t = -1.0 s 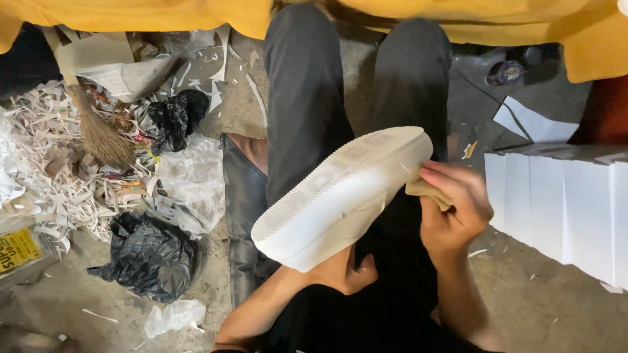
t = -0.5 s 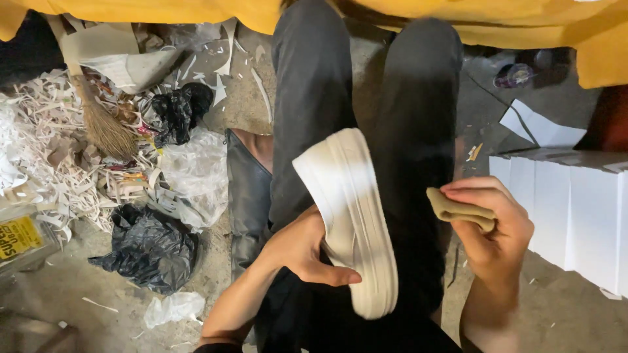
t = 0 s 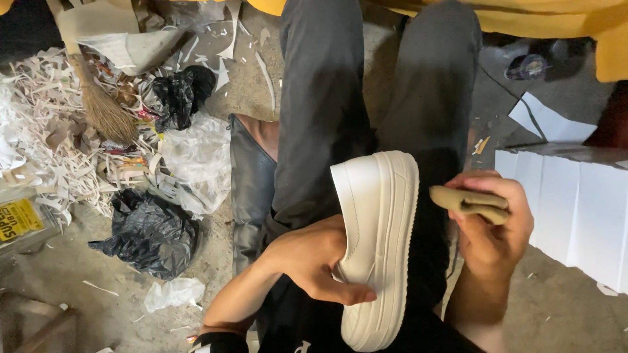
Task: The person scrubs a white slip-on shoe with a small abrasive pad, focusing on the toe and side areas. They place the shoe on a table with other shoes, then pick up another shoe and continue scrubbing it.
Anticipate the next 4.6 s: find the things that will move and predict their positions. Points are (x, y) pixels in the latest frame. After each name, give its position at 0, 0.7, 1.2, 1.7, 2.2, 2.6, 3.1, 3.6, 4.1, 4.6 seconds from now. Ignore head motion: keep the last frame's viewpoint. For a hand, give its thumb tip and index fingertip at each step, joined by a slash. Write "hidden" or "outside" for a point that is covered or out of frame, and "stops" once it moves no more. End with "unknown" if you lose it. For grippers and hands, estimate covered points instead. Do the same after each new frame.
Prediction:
white slip-on shoe: (378, 245) (370, 228) (375, 229) (384, 229) (386, 228) (375, 239) (352, 263) (351, 261) (362, 225) (351, 135)
folded tan abrasive pad: (468, 203) (415, 201) (421, 204) (430, 208) (431, 206) (479, 207) (348, 264) (350, 261) (502, 146) (411, 155)
left hand: (374, 296)/(343, 280) (383, 275)/(342, 266) (385, 278)/(374, 262) (393, 279)/(376, 266) (396, 278)/(377, 269) (362, 284)/(324, 244) (336, 293)/(330, 276) (337, 294)/(319, 254) (341, 275)/(312, 234) (389, 185)/(359, 183)
right hand: (455, 209)/(469, 185) (388, 240)/(404, 196) (391, 241)/(411, 197) (402, 244)/(421, 198) (402, 242)/(421, 195) (481, 223)/(508, 208) (367, 290)/(356, 281) (372, 287)/(356, 271) (509, 156)/(514, 138) (414, 160)/(416, 138)

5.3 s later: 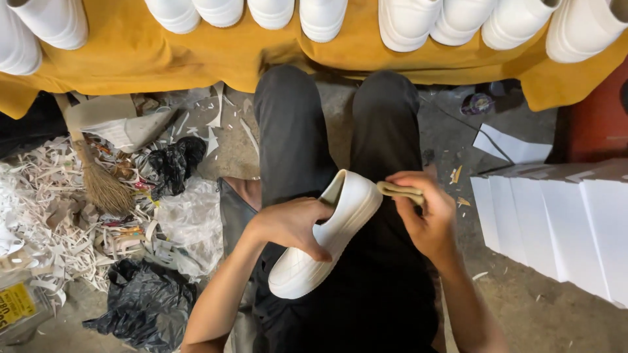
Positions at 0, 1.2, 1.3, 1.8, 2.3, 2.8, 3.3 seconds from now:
white slip-on shoe: (329, 233) (338, 239) (354, 238) (336, 267) (316, 234) (307, 235) (288, 236)
folded tan abrasive pad: (401, 191) (393, 170) (403, 177) (412, 257) (325, 296) (324, 237) (323, 194)
left hand: (330, 258)/(320, 234) (332, 270)/(368, 207) (335, 283)/(370, 220) (370, 342)/(316, 289) (318, 307)/(300, 290) (294, 312)/(279, 291) (248, 297)/(247, 277)
right hand: (393, 190)/(396, 185) (393, 173)/(386, 168) (403, 178)/(403, 167) (419, 260)/(415, 252) (352, 318)/(328, 300) (336, 264)/(313, 245) (336, 207)/(322, 194)

